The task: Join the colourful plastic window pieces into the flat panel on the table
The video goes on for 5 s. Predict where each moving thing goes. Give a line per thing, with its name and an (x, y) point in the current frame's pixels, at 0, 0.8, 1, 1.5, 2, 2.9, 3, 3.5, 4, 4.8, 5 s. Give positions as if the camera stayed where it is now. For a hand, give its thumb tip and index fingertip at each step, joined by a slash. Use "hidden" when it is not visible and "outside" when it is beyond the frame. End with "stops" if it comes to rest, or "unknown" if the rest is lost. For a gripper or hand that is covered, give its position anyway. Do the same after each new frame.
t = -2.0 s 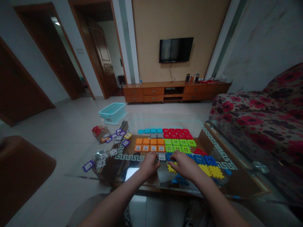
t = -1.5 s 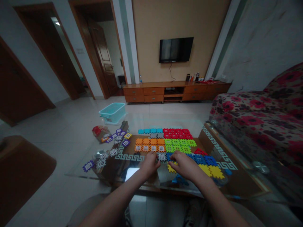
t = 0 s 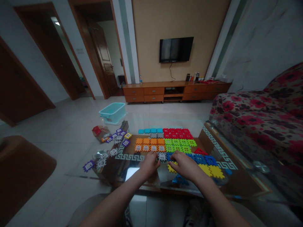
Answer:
left hand: (158, 162)/(158, 160) (158, 161)/(158, 160) (159, 162)/(158, 160) (158, 162)/(158, 160) (158, 162)/(158, 160) (159, 162)/(158, 160) (159, 162)/(158, 160) (159, 162)/(158, 160) (152, 159)/(151, 155) (116, 156)/(117, 149) (116, 154)/(118, 149)

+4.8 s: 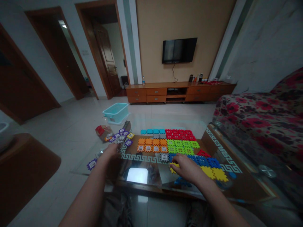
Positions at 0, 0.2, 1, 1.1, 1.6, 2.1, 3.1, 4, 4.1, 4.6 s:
grey square window piece: hidden hidden (132, 142) (138, 143) (159, 156) (161, 157) (163, 158) (163, 158) (164, 155) (166, 151)
small white window insert: hidden hidden hidden hidden hidden hidden hidden (130, 137) (135, 138) (154, 150)
left hand: (119, 155)/(120, 149) (119, 153)/(121, 148) (135, 143)/(135, 137) (141, 146)/(142, 138) (162, 158)/(158, 156) (163, 160)/(162, 160) (128, 145)/(127, 140) (131, 139)/(132, 136) (135, 139)/(134, 138) (156, 150)/(153, 149)
right hand: (172, 165)/(173, 165) (172, 165)/(173, 165) (171, 164)/(171, 164) (171, 163)/(170, 162) (167, 163)/(163, 149) (164, 162)/(163, 163) (165, 163)/(165, 165) (164, 160)/(164, 163) (163, 156)/(163, 160) (165, 153)/(164, 150)

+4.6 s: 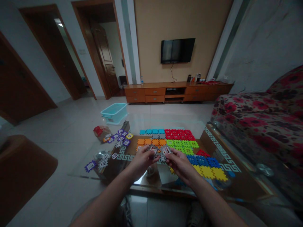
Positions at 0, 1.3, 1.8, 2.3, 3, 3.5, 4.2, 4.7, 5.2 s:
grey square window piece: (166, 151) (164, 154) (163, 154) (162, 154) (162, 153) (161, 153) (162, 156) stops
small white window insert: (154, 151) (157, 154) (158, 154) (161, 154) (161, 154) (161, 154) (162, 156) stops
left hand: (156, 151)/(153, 150) (158, 151)/(156, 148) (159, 153)/(156, 148) (160, 157)/(162, 148) (162, 159)/(163, 149) (162, 160)/(161, 149) (160, 158)/(163, 151) stops
right hand: (165, 154)/(164, 151) (166, 152)/(169, 151) (165, 152)/(168, 152) (166, 150)/(169, 151) (165, 152)/(166, 151) (164, 153)/(166, 153) (166, 164)/(163, 149) stops

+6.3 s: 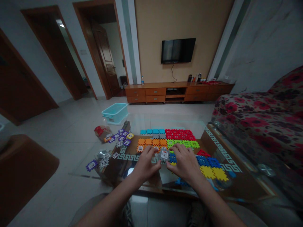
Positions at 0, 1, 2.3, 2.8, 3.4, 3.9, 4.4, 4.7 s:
grey square window piece: (164, 154) (163, 155) (152, 155) (155, 158) stops
small white window insert: (164, 154) (163, 155) (152, 155) (155, 158) stops
left hand: (159, 162)/(160, 153) (159, 161)/(161, 157) (148, 160)/(148, 159) (151, 163)/(151, 162) stops
right hand: (170, 160)/(170, 151) (169, 161)/(169, 152) (166, 165)/(168, 155) (167, 165)/(169, 156) (168, 165)/(169, 157) stops

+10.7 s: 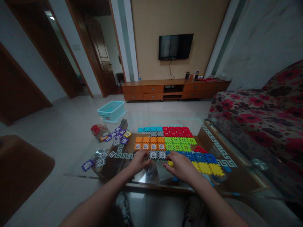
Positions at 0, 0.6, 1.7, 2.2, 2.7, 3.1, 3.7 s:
grey square window piece: (100, 161) (100, 161) (100, 161) (100, 161) (100, 161) (102, 158) (122, 143)
left hand: (149, 160)/(149, 158) (132, 149)/(130, 146) (94, 166)/(95, 161) (94, 167)/(94, 161) (95, 164)/(96, 157) (103, 165)/(103, 157) (129, 142)/(127, 146)

